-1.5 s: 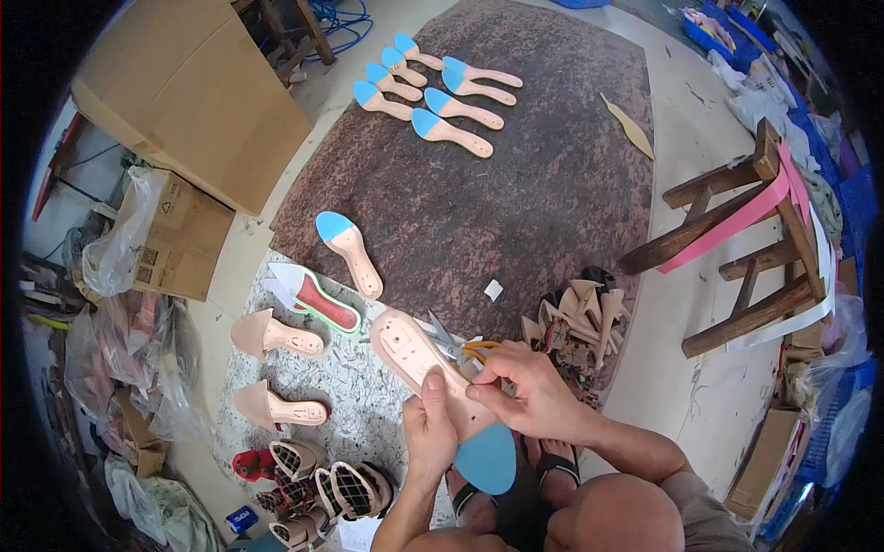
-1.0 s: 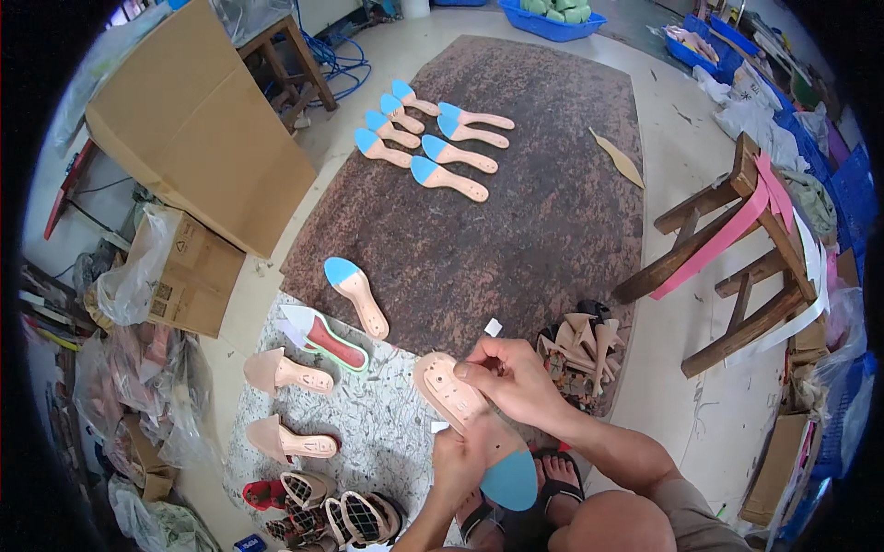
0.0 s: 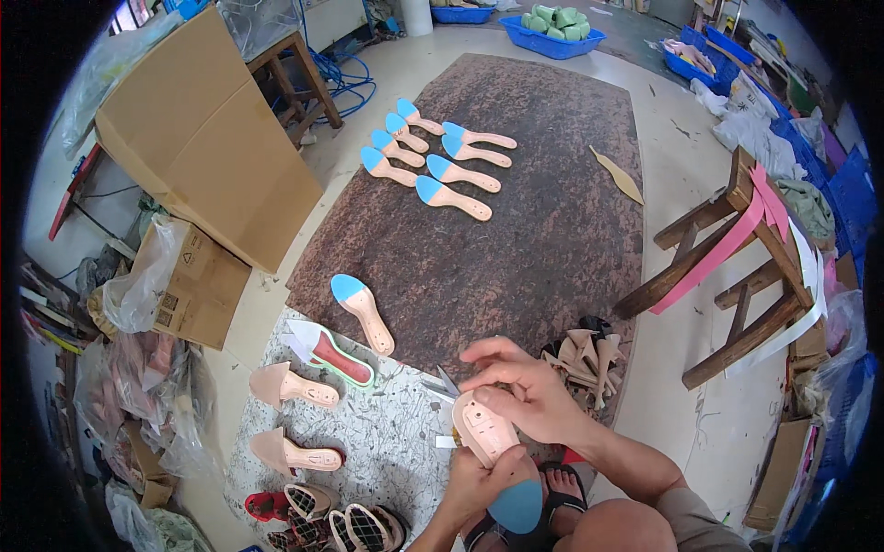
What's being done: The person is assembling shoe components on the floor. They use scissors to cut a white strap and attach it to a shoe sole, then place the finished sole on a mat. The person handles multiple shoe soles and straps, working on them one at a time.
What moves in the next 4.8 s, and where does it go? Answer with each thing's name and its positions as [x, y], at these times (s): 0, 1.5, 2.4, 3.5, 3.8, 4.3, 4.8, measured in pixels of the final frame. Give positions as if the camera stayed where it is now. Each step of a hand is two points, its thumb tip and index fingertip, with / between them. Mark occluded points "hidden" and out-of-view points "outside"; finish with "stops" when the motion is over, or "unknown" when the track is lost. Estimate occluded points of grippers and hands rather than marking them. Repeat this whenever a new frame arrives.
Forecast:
pink insole with blue toe: [497, 448] [498, 432] [487, 433] [418, 424] [409, 428] [424, 437] [470, 441]
left hand: [513, 452]/[513, 442] [492, 450]/[487, 418] [460, 423]/[483, 439] [375, 418]/[414, 415] [374, 413]/[410, 437] [375, 414]/[410, 425] [426, 416]/[467, 421]
right hand: [478, 406]/[464, 385] [509, 418]/[518, 428] [490, 403]/[487, 392] [470, 446]/[472, 426] [477, 460]/[474, 447] [471, 466]/[470, 449] [461, 416]/[465, 409]

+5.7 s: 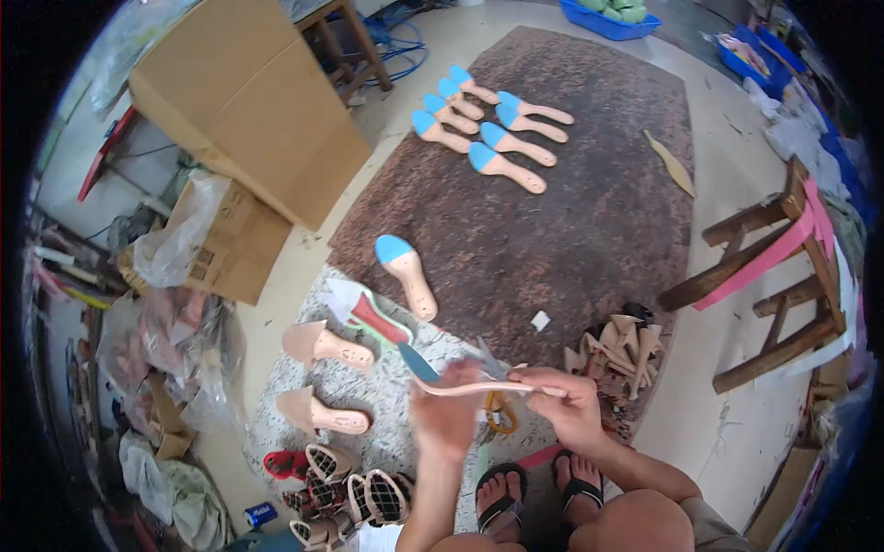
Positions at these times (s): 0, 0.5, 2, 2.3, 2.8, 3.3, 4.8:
pink insole with blue toe: [467, 388] [469, 388] [857, 211] hidden [862, 306] hidden [580, 321]
beige toe upper with white lining: hidden hidden hidden hidden [851, 316] hidden [535, 380]
white triangular upper piece: hidden hidden [842, 272] [846, 251] stops
left hand: [407, 375]/[451, 361] [411, 391]/[453, 369] [629, 384]/[627, 371] [632, 365]/[624, 349] [640, 387]/[639, 374] [654, 406]/[657, 394] [529, 408]/[525, 378]
right hand: [524, 405]/[517, 380] [497, 397]/[497, 394] [853, 273]/[853, 256] [857, 244]/[855, 223] [845, 340]/[846, 347] unknown

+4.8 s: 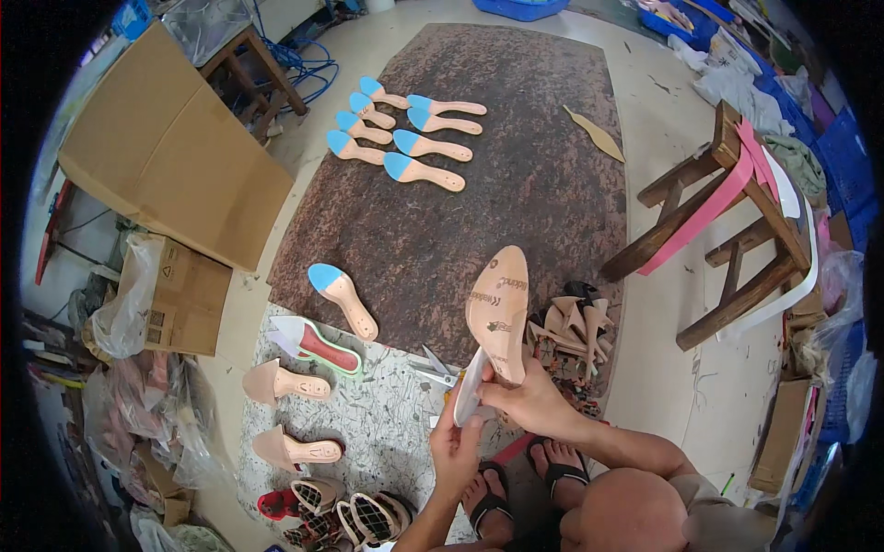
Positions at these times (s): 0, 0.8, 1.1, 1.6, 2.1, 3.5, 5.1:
pink insole with blue toe: [501, 320] [495, 369] [481, 359] [498, 366] [492, 366] [443, 430] [474, 383]
beige toe upper with white lining: [470, 386] [389, 417] [432, 419] [438, 419] [437, 419] [410, 405] [448, 343]
beige toe upper with white lining: hidden hidden hidden [422, 436] hidden [403, 429] [408, 409]
left hand: [473, 413]/[463, 385] [349, 409]/[358, 385] [412, 400]/[419, 389] [370, 400]/[395, 381] [403, 407]/[411, 378] [375, 407]/[408, 378] [377, 408]/[400, 389]
right hand: [478, 391]/[485, 383] [514, 396]/[488, 384] [465, 400]/[466, 378] [480, 398]/[477, 380] [474, 400]/[469, 382] [474, 443]/[469, 438] [487, 408]/[473, 405]

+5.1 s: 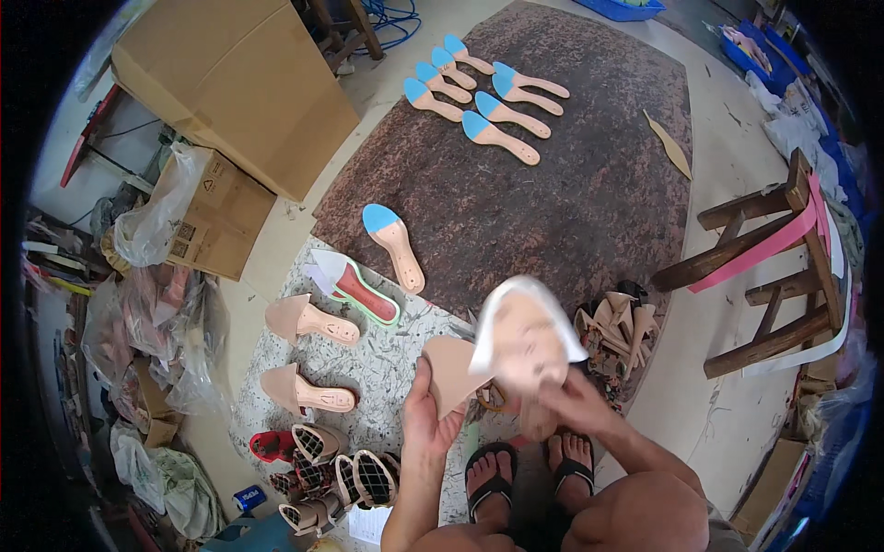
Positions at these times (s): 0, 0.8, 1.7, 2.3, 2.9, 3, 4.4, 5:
pink insole with blue toe: [529, 356] [347, 331] [317, 392] stops
pink insole with blue toe: [395, 244] [395, 244] [395, 244] [395, 244] [395, 244] [395, 244] [393, 244] [398, 359]
beige toe upper with white lining: [522, 306] [324, 315] [280, 378] stops
beige toe upper with white lining: [450, 370] [425, 441] [438, 408] [473, 408] [478, 415] [478, 415] [331, 456] [465, 424]
left hand: [417, 363]/[446, 348] [419, 452]/[419, 447] [418, 417]/[420, 401] [444, 402]/[458, 389] [447, 406]/[467, 383] unknown
right hand: [535, 385]/[519, 379] [368, 355]/[363, 333] [435, 412]/[436, 407] [479, 400]/[482, 401] [477, 407]/[477, 404] [477, 408]/[475, 404] [399, 258]/[421, 246] [441, 402]/[409, 355]

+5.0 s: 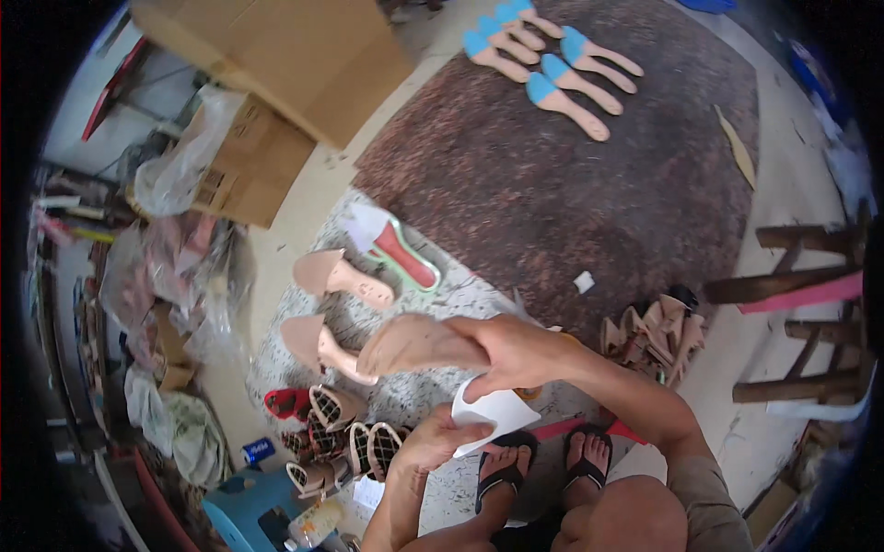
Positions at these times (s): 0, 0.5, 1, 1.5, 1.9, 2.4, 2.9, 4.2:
pink insole with blue toe: [435, 345] [508, 326] [598, 385] [537, 412] [539, 412] [538, 411] [537, 410] [534, 404]
beige toe upper with white lining: [493, 415] [539, 422] [510, 378] [519, 372] [520, 373] [520, 372] [520, 370] [513, 368]
left hand: [487, 432]/[495, 414] [533, 448]/[546, 421] [458, 361]/[510, 343] [473, 365]/[523, 358] unknown
right hand: [474, 394]/[446, 337] [531, 366]/[519, 344] [608, 386]/[586, 367] [561, 421]/[542, 418] [560, 421]/[543, 418] [560, 419]/[542, 418] [559, 419]/[541, 418] [551, 410]/[539, 416]

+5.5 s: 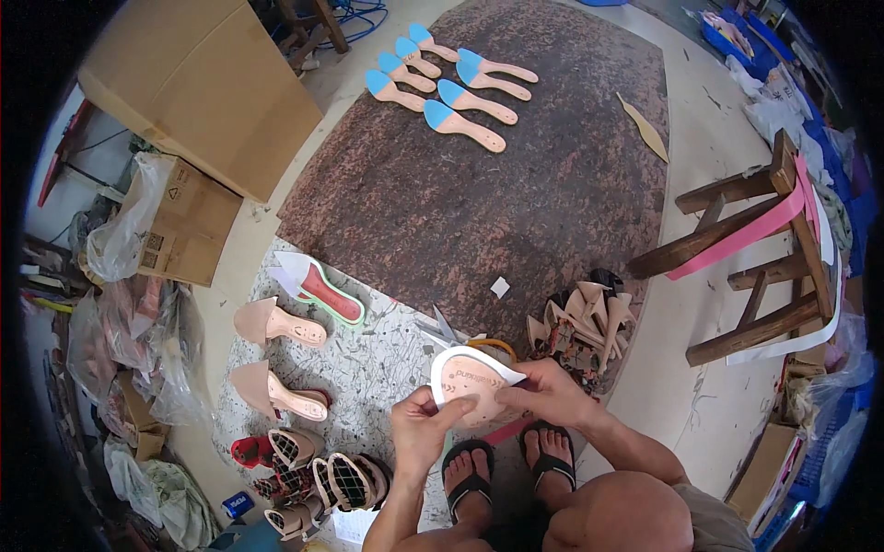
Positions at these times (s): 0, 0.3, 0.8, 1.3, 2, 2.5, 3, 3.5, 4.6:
pink insole with blue toe: [475, 392] [459, 381] [452, 433] [430, 445] [410, 387] [447, 428] [467, 423] [400, 355] [288, 324]
beige toe upper with white lining: [464, 366] [445, 348] [444, 370] [454, 395] [372, 359] [421, 363] [432, 360] [362, 335] [254, 317]
left hand: [468, 399]/[461, 392] [445, 397]/[398, 371] [451, 397]/[439, 351] [423, 405]/[436, 360] [392, 375]/[382, 356] [425, 377]/[426, 357] [450, 387]/[453, 370] [424, 366]/[413, 352] [319, 312]/[282, 326]
right hand: [502, 388]/[488, 380] [486, 380]/[477, 368] [477, 360]/[461, 339] [399, 337]/[401, 282] [431, 438]/[438, 408] [435, 364]/[441, 355] [421, 382]/[456, 318] [434, 400]/[441, 387] [553, 391]/[551, 386]

